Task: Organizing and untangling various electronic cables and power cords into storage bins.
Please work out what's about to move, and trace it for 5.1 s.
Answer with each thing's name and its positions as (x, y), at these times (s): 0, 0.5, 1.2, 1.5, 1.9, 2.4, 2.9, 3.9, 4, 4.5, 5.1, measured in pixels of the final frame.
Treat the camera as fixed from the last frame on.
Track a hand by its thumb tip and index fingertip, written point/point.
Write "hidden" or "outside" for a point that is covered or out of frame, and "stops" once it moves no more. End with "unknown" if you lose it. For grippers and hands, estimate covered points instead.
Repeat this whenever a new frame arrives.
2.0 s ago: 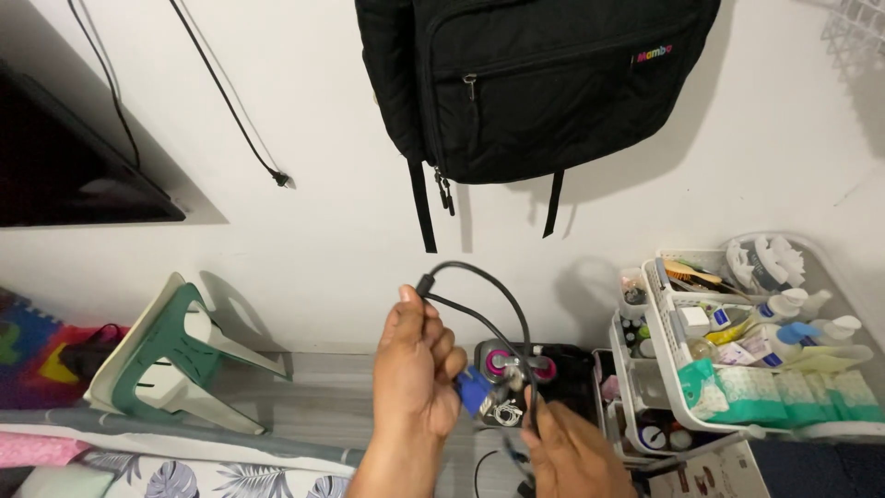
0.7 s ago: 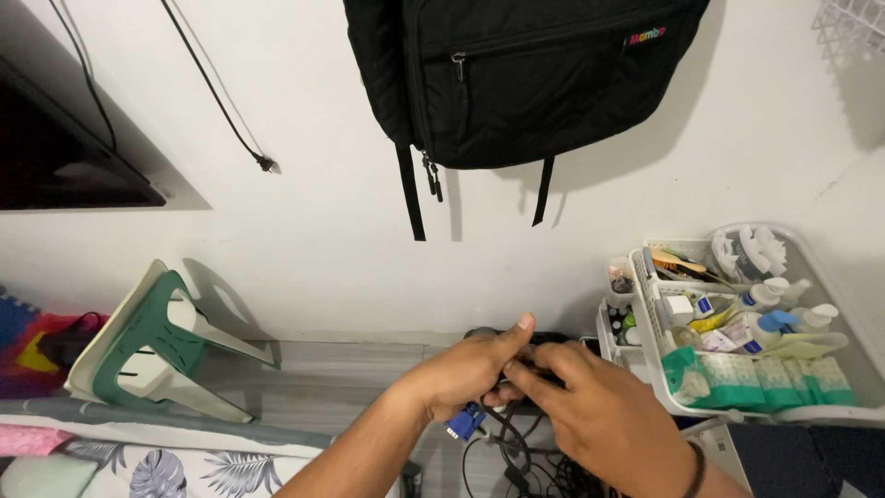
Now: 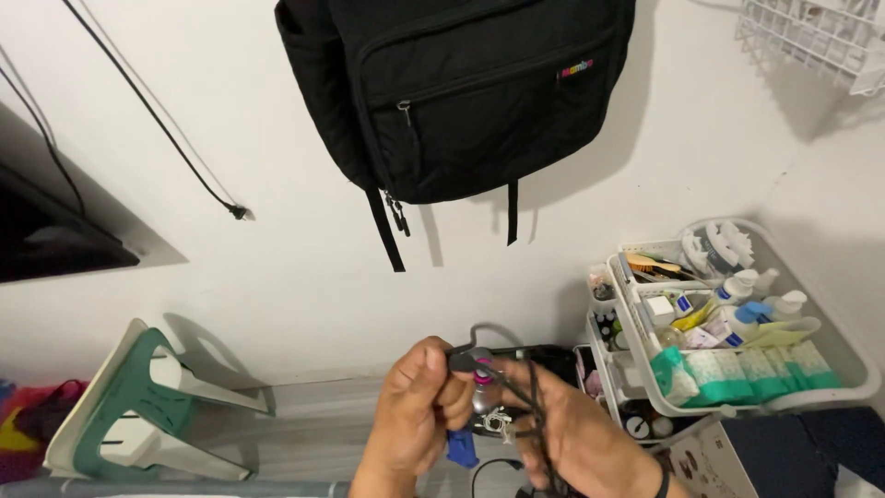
black VGA cable with blue connectors: (495, 394) (488, 377) (489, 385) (487, 373) (480, 383) (455, 364) (434, 347) (507, 409) (506, 404) (498, 420) (495, 415)
left hand: (425, 347)/(446, 377) (384, 351)/(417, 365) (442, 346)/(460, 368) (438, 362)/(466, 387) (433, 370)/(462, 406) (379, 333)/(428, 336) (375, 334)/(413, 315) (496, 348)/(520, 375) (487, 345)/(510, 381) (478, 335)/(504, 412) (488, 383)/(491, 383)
right hand: (558, 385)/(498, 375) (547, 374)/(530, 385) (537, 375)/(538, 359) (533, 347)/(519, 356) (519, 339)/(510, 360) (519, 406)/(511, 399) (514, 470)/(494, 429) (502, 411)/(525, 376) (505, 398)/(527, 353) (505, 439)/(513, 388) (527, 389)/(519, 385)

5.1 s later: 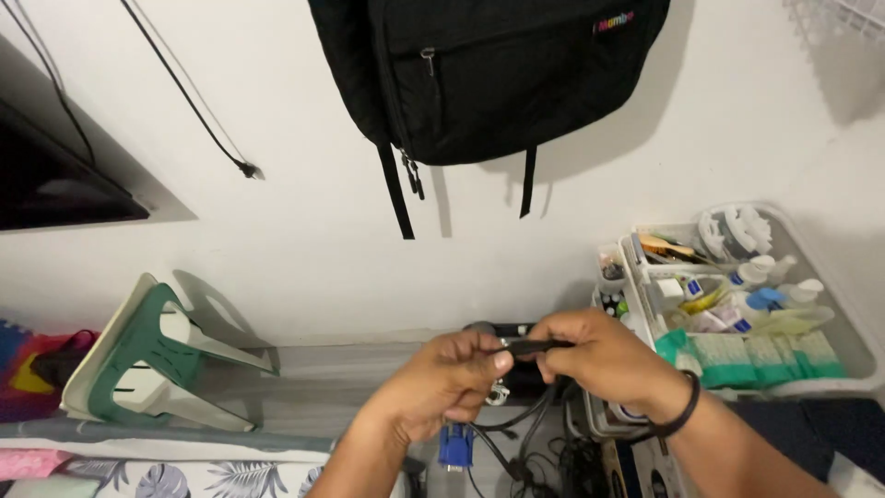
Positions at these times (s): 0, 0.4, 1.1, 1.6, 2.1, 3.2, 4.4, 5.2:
black VGA cable with blue connectors: (509, 391) (520, 369) (524, 386) (522, 390) (525, 402) (506, 351) (368, 339) (477, 412)
left hand: (506, 359)/(507, 359) (476, 348)/(493, 377) (499, 356)/(512, 386) (500, 392)/(501, 392) (484, 371)/(478, 431) (493, 344)/(511, 378) (284, 308)/(309, 368) (452, 337)/(477, 397)
right hand: (543, 368)/(534, 363) (557, 327)/(542, 328) (538, 346)/(528, 334) (536, 377)/(519, 350) (552, 367)/(576, 398) (518, 449)/(525, 435) (596, 370)/(592, 354) (553, 439)/(550, 429)

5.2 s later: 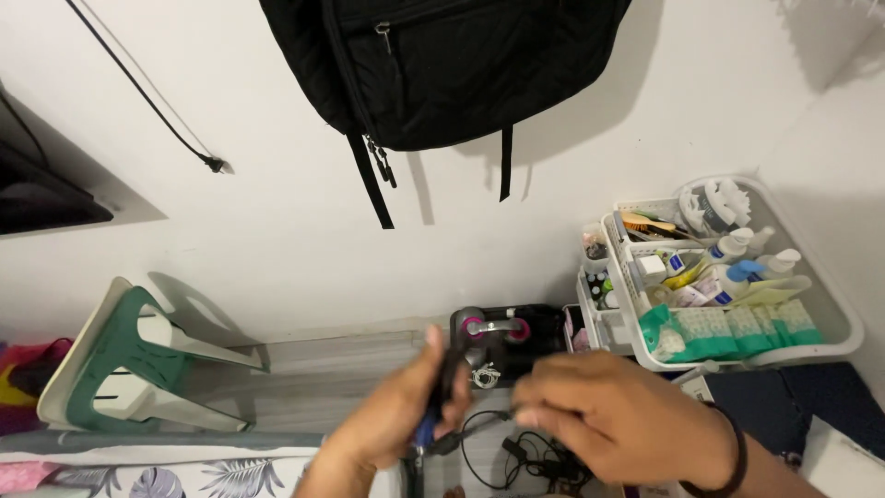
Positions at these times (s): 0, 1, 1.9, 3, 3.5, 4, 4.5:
black VGA cable with blue connectors: (449, 401) (420, 341) (468, 369) (487, 348) (431, 329) (443, 339) (429, 331)
left hand: (423, 327)/(452, 385) (368, 320)/(385, 363) (396, 364)/(419, 405) (491, 360)/(493, 377) (420, 324)/(430, 343) (393, 310)/(410, 354) (382, 312)/(406, 353)
right hand: (525, 423)/(523, 413) (556, 349)/(539, 312) (499, 317)/(488, 334) (508, 370)/(524, 325) (548, 466)/(538, 437) (613, 309)/(605, 298) (495, 398)/(482, 361)

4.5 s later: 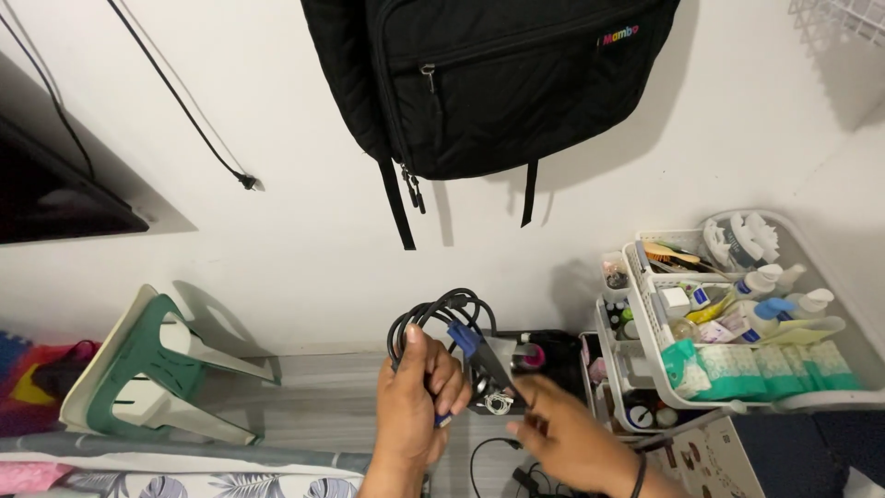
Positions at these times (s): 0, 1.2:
black VGA cable with blue connectors: (449, 346) (510, 379)
left hand: (405, 325)/(427, 368) (464, 354)/(488, 371)
right hand: (513, 419)/(500, 379) (540, 392)/(517, 376)

